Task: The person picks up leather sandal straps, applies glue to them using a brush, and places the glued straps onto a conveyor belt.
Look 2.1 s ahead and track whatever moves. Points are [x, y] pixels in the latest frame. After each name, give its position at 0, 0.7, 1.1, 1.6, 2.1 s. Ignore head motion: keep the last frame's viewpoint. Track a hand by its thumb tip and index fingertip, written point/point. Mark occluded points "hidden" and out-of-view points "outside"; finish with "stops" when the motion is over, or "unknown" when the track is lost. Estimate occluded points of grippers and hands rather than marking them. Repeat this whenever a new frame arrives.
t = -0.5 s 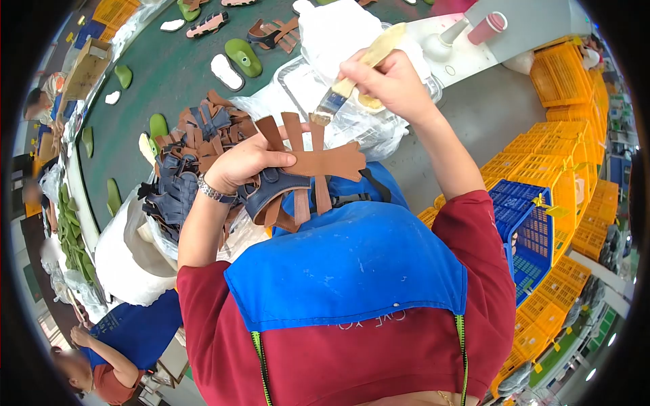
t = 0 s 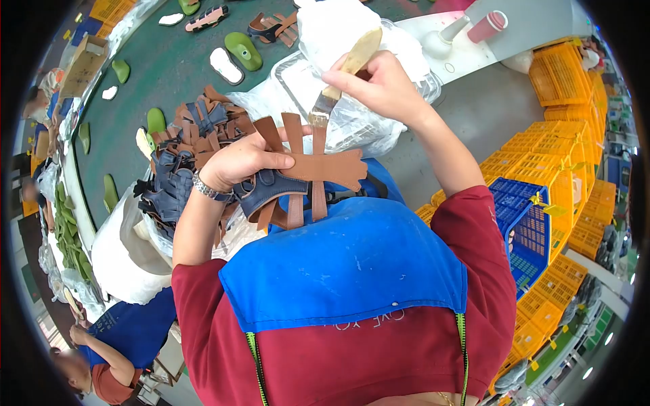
wooden-handled glue brush: [344, 74] [334, 52] [346, 33] [318, 37] [348, 20]
left hand: [296, 162]/[310, 133] [301, 143]/[315, 136] [291, 130]/[300, 145] [306, 135]/[324, 143] [283, 131]/[303, 137]
right hand: [329, 80]/[331, 78] [311, 60]/[312, 62] [335, 31]/[331, 35] [297, 41]/[297, 41] [341, 14]/[332, 16]

